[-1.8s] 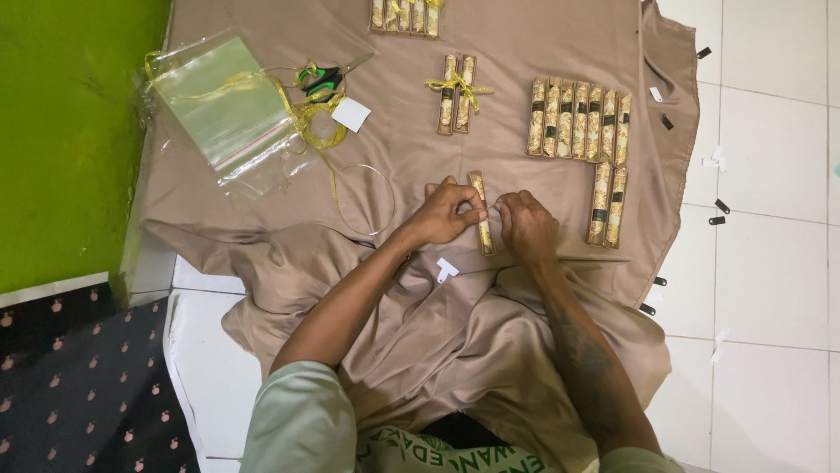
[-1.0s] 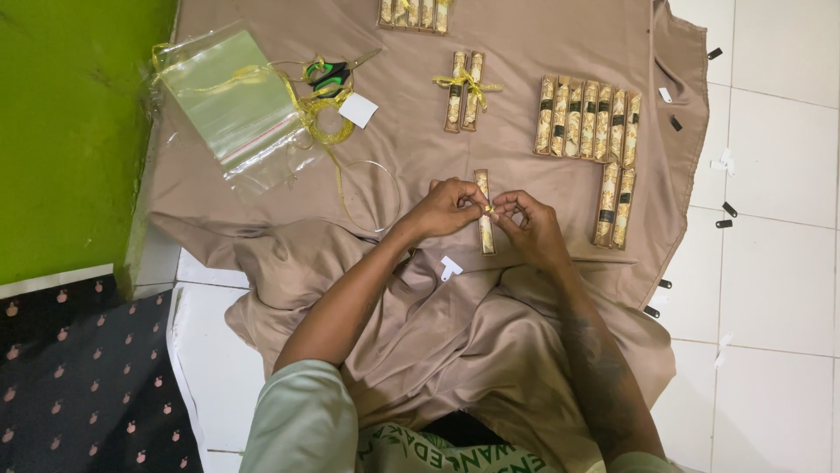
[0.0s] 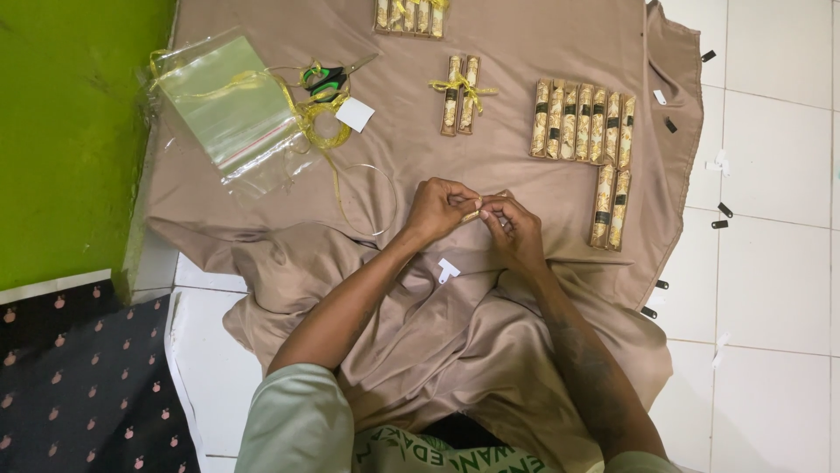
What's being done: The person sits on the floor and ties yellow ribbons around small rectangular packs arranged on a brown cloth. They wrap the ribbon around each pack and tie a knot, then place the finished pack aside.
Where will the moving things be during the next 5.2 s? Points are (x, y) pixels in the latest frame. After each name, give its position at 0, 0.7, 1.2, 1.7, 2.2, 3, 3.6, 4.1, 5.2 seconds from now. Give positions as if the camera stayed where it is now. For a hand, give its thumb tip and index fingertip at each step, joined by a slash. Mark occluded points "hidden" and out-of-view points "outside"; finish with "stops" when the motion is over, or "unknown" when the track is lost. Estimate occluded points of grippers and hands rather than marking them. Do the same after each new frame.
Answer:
slim gold patterned pack: (480, 209) (479, 214) (477, 214) (478, 215) (480, 213) (482, 215) (487, 223) stops
short yellow ribbon: (479, 205) (480, 207) (483, 204) (484, 208) (486, 204) (486, 208) (493, 215) (491, 210) (493, 220)
left hand: (478, 206)/(482, 200) (475, 203)/(477, 202) (483, 205)/(471, 194) (477, 212)/(485, 205) (478, 209)/(485, 201) (482, 207)/(488, 201) (487, 213)/(491, 207) (485, 210)/(482, 199) (492, 222)/(497, 217)
right hand: (481, 211)/(481, 211) (484, 211)/(485, 211) (487, 210)/(487, 210) (489, 212)/(489, 208) (490, 210)/(489, 208) (491, 207)/(490, 205) (498, 201)/(499, 200) (493, 207)/(493, 201) (489, 224)/(507, 207)

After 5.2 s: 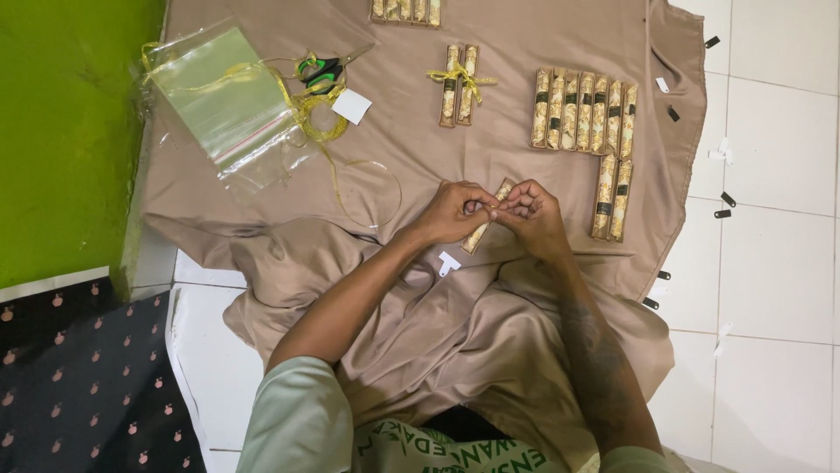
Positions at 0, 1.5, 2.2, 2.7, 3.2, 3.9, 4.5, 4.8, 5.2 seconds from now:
short yellow ribbon: (493, 212) (486, 211) (477, 226) (488, 217) (492, 215) (498, 212) stops
left hand: (492, 214)/(497, 209) (487, 205)/(489, 203) (486, 214)/(487, 210) (487, 218)/(484, 214) (495, 205)/(488, 216) (504, 214)/(492, 222) (495, 207)/(489, 210) (491, 221)/(481, 219) (482, 199)/(510, 192)
right hand: (490, 216)/(508, 199) (487, 216)/(493, 207) (491, 215)/(488, 214) (492, 216)/(497, 212) (497, 215)/(502, 191) (497, 213)/(494, 218) (502, 211)/(499, 214) (504, 209)/(505, 210) (506, 216)/(522, 212)

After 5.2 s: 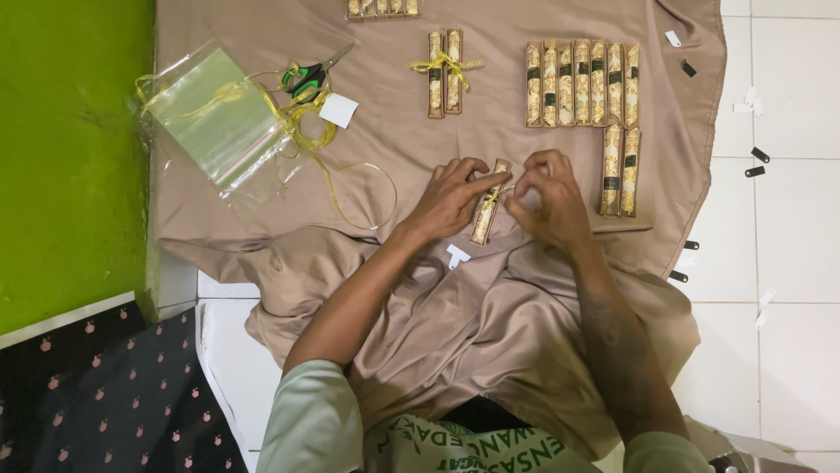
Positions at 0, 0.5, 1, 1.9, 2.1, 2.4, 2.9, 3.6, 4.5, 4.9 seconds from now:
left hand: (477, 188)/(506, 177) (484, 198)/(480, 195) (477, 207)/(472, 203) (475, 196)/(477, 194) (474, 198)/(475, 192) (475, 203)/(479, 194) (472, 199)/(471, 198) (473, 198)/(466, 196) (473, 199)/(469, 201) (465, 195)/(465, 200)
right hand: (506, 201)/(522, 196) (495, 211)/(504, 211) (503, 205)/(512, 207) (493, 224)/(501, 214) (498, 234)/(500, 213) (501, 216)/(500, 210) (503, 193)/(498, 187) (479, 210)/(485, 186) (496, 201)/(500, 203) (497, 202)/(499, 203)

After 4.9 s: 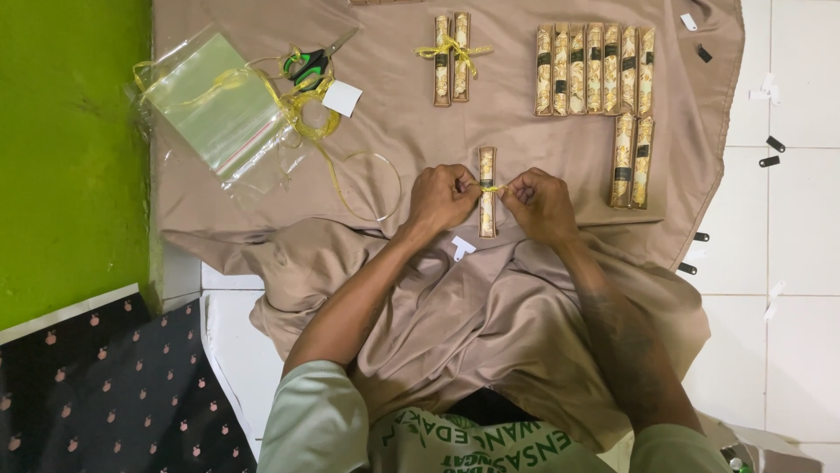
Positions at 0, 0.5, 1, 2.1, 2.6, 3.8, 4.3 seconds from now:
left hand: (473, 187)/(472, 193) (473, 189)/(477, 187) (480, 195)/(475, 189) (474, 203)/(470, 205) (472, 210)/(466, 209) (466, 201)/(452, 210) (466, 201)/(461, 204)
right hand: (504, 195)/(507, 196) (506, 186)/(508, 186) (506, 187)/(507, 188) (505, 192)/(506, 194) (503, 194)/(503, 194) (503, 198)/(504, 201) (477, 219)/(501, 215)

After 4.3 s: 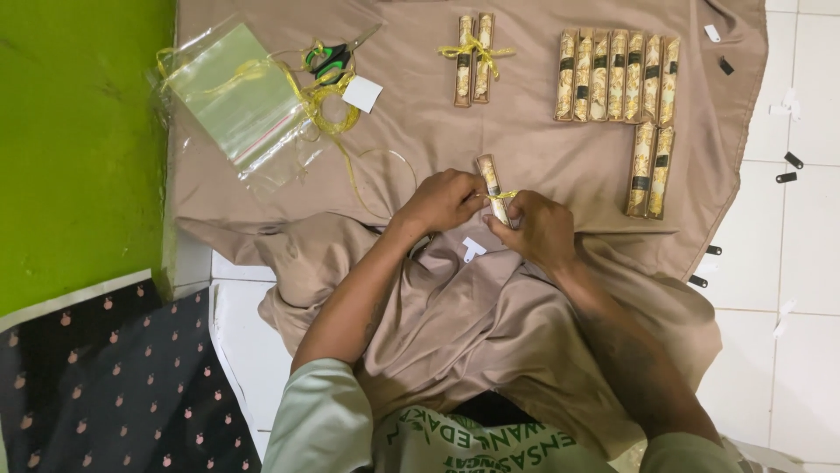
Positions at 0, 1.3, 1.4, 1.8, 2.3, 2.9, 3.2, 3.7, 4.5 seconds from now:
left hand: (482, 201)/(477, 204) (487, 190)/(481, 195) (486, 190)/(483, 189) (481, 190)/(487, 173) (495, 189)/(483, 191) (499, 191)/(486, 193) (496, 191)/(486, 189) (495, 193)/(483, 200) (496, 191)/(488, 195)
right hand: (491, 219)/(516, 217) (520, 185)/(515, 184) (519, 184)/(515, 184) (520, 184)/(515, 183) (517, 181)/(515, 175) (515, 185)/(513, 185) (517, 180)/(516, 180) (515, 176)/(512, 175) (514, 174)/(511, 173)

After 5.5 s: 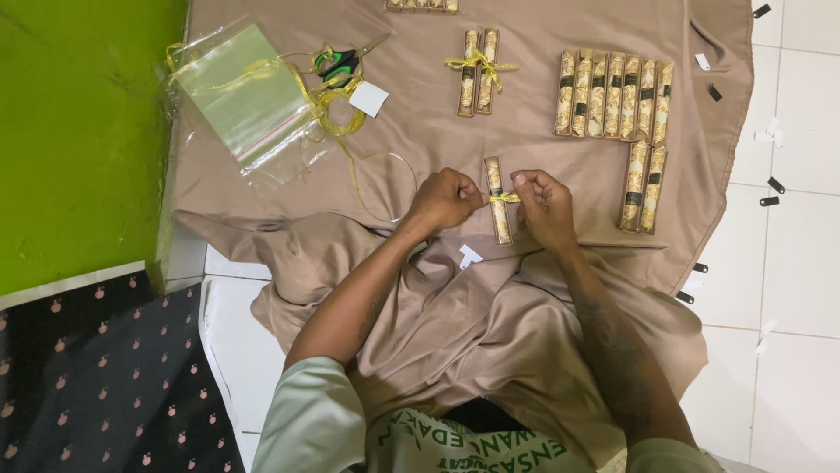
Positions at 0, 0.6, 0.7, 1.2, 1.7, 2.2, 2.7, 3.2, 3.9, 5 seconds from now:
slim gold patterned pack: (497, 200) (496, 201) (496, 201) (495, 195) (497, 161) (498, 153) (504, 116) (503, 108) (503, 109) (503, 81)
short yellow ribbon: (501, 198) (496, 200) (496, 199) (498, 193) (498, 159) (498, 150) (505, 112) (504, 99) (504, 101) (505, 74)
left hand: (483, 200)/(479, 202) (469, 207)/(469, 205) (463, 202)/(465, 201) (467, 199)/(466, 177) (467, 219)/(464, 159) (470, 218)/(481, 197) (468, 220)/(489, 169) (470, 219)/(488, 171) (490, 186)/(509, 170) (508, 169)/(511, 131)
right hand: (519, 177)/(512, 176) (535, 172)/(524, 168) (537, 172)/(528, 167) (492, 244)/(496, 223) (487, 218)/(495, 198) (495, 204)/(489, 206) (490, 208)/(488, 180) (490, 210)/(491, 180) (486, 249)/(478, 208) (482, 259)/(477, 207)

